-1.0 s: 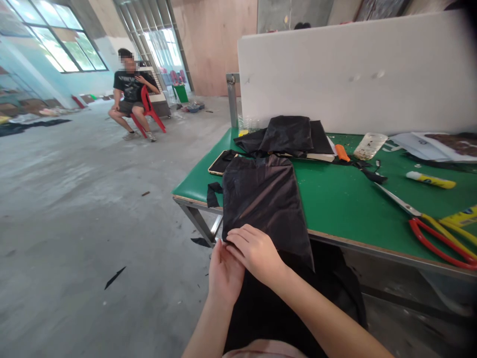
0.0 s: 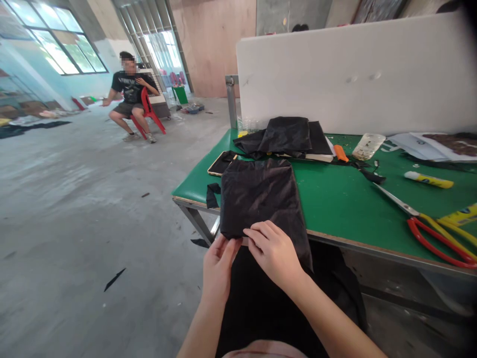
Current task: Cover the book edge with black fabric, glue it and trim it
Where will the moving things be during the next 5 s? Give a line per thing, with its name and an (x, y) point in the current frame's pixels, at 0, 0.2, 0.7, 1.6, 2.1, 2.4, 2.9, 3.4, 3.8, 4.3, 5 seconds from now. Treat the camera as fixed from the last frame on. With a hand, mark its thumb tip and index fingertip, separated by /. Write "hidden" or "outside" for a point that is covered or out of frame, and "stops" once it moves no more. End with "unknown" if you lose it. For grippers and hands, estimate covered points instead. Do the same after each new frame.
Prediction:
black cover fabric: (262, 203) (262, 203) (256, 203) (255, 202) (254, 202) (254, 202) (253, 202) (256, 202) (259, 201) (264, 197) (263, 204)
left hand: (234, 239)/(234, 229) (219, 239)/(220, 231) (198, 242)/(204, 226) (221, 237)/(231, 231) (220, 238)/(232, 231) (220, 237)/(231, 231) (219, 238)/(227, 231) (217, 234)/(221, 224) (222, 230)/(224, 222) (228, 223)/(229, 218) (231, 241)/(233, 239)
right hand: (251, 238)/(244, 232) (252, 237)/(244, 232) (252, 238)/(244, 234) (252, 248)/(244, 230) (254, 239)/(244, 229) (248, 240)/(239, 229) (231, 234)/(232, 238) (231, 232)/(233, 238) (231, 230)/(232, 236) (235, 229)/(231, 226) (233, 236)/(234, 244)

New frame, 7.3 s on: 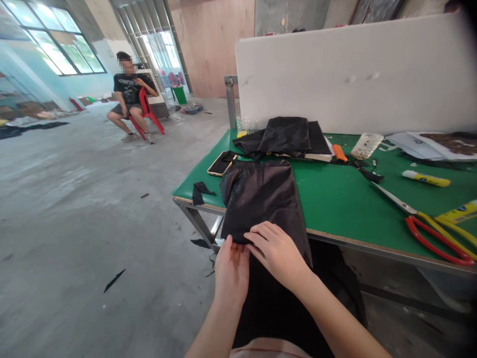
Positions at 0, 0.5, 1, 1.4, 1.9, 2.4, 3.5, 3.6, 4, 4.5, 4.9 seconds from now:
left hand: (234, 238)/(236, 235) (242, 239)/(239, 236) (248, 238)/(246, 233) (253, 240)/(248, 237) (240, 242)/(240, 245) (236, 239)/(235, 245) (248, 244)/(243, 250) (247, 243)/(243, 250) (252, 247)/(246, 248) (237, 237)/(241, 250) (236, 236)/(238, 251)
right hand: (251, 244)/(246, 237) (256, 243)/(245, 239) (253, 245)/(247, 242) (251, 245)/(246, 244) (252, 244)/(247, 244) (251, 242)/(245, 240) (251, 243)/(245, 242) (249, 245)/(245, 244) (249, 246)/(247, 249) (250, 245)/(246, 246) (250, 248)/(244, 243)

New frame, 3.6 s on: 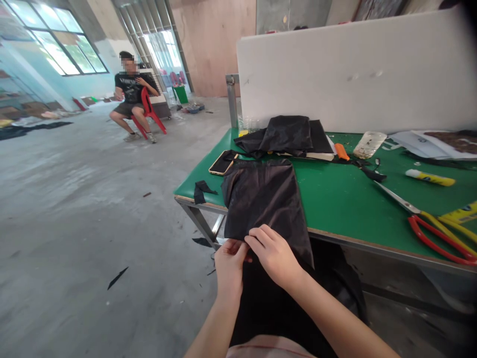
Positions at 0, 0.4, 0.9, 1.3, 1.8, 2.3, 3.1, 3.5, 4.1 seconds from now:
black cover fabric: (265, 203) (265, 203) (265, 203) (265, 203) (265, 203) (265, 202) (266, 201) (265, 195) (279, 193)
book with printed pages: hidden hidden hidden hidden hidden hidden hidden (255, 241) (247, 203)
left hand: (248, 241)/(244, 248) (253, 245)/(247, 247) (238, 235)/(242, 248) (237, 234)/(239, 250) (228, 230)/(236, 241) (233, 225)/(226, 248) (244, 224)/(235, 249) (247, 222)/(241, 251) (281, 232)/(271, 243)
right hand: (250, 243)/(246, 243) (250, 245)/(248, 247) (251, 244)/(247, 244) (251, 247)/(245, 241) (250, 239)/(245, 241) (247, 240)/(244, 242) (250, 240)/(245, 240) (257, 243)/(253, 234) (281, 213)/(295, 225)

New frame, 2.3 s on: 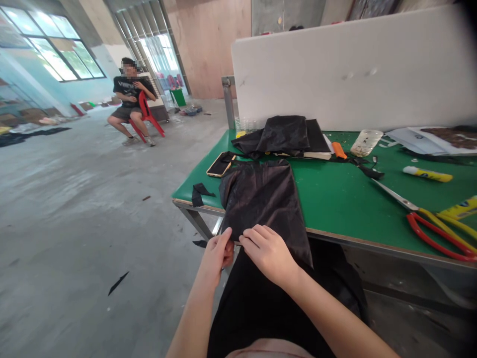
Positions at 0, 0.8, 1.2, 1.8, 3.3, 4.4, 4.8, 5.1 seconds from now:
black cover fabric: (262, 204) (263, 203) (261, 197) (275, 194) (361, 222) (373, 219) stops
book with printed pages: hidden hidden (252, 244) (244, 205) (283, 205) (291, 211) stops
left hand: (231, 227)/(224, 251) (241, 226)/(233, 252) (244, 224)/(239, 254) (278, 234)/(269, 244) (364, 240)/(353, 267) (384, 249)/(388, 276) (391, 246)/(398, 274) (390, 245)/(399, 270)
right hand: (245, 243)/(242, 244) (248, 243)/(243, 243) (254, 245)/(250, 236) (278, 214)/(292, 226) (354, 165)/(353, 169) (389, 168)/(385, 164) (381, 204)/(380, 222) (364, 202)/(371, 209)

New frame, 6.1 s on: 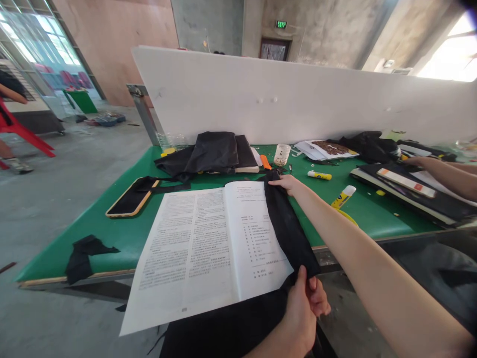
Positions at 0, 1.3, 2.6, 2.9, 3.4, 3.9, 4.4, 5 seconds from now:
black cover fabric: (289, 229) (290, 239) (283, 233) (280, 230) (282, 230) (279, 228) (283, 235) (283, 231)
right hand: (270, 178)/(269, 179) (259, 197)/(264, 186) (270, 186)/(264, 188) (272, 185)/(265, 186) (273, 182)/(275, 177) (271, 182)/(275, 177) (275, 183)/(276, 177) (278, 180)/(274, 174)

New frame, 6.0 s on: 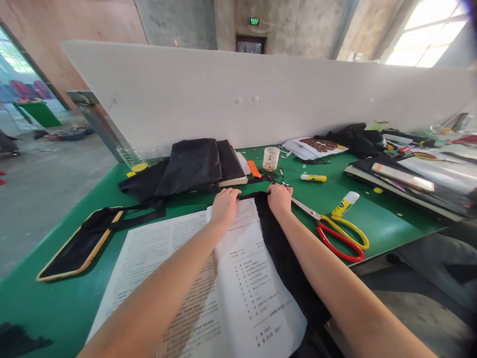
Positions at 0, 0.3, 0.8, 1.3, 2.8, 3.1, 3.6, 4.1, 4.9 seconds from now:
yellow glue stick: (344, 205) (344, 205) (344, 205) (344, 205) (344, 205) (344, 205) (345, 169) (287, 185) (278, 181)
left hand: (237, 199)/(242, 194) (236, 200)/(243, 201) (244, 201)/(244, 195) (247, 204)/(247, 204) (255, 213)/(264, 205) (256, 213)/(265, 205) (255, 213)/(265, 205) (255, 212)/(263, 203) (272, 222)/(271, 208)
right hand: (273, 194)/(267, 194) (268, 193)/(267, 190) (265, 195)/(260, 194) (265, 198)/(261, 197) (291, 179)/(287, 172) (352, 198)/(406, 190) (339, 172)/(332, 178) (295, 172)/(285, 178) (269, 179)/(270, 179)

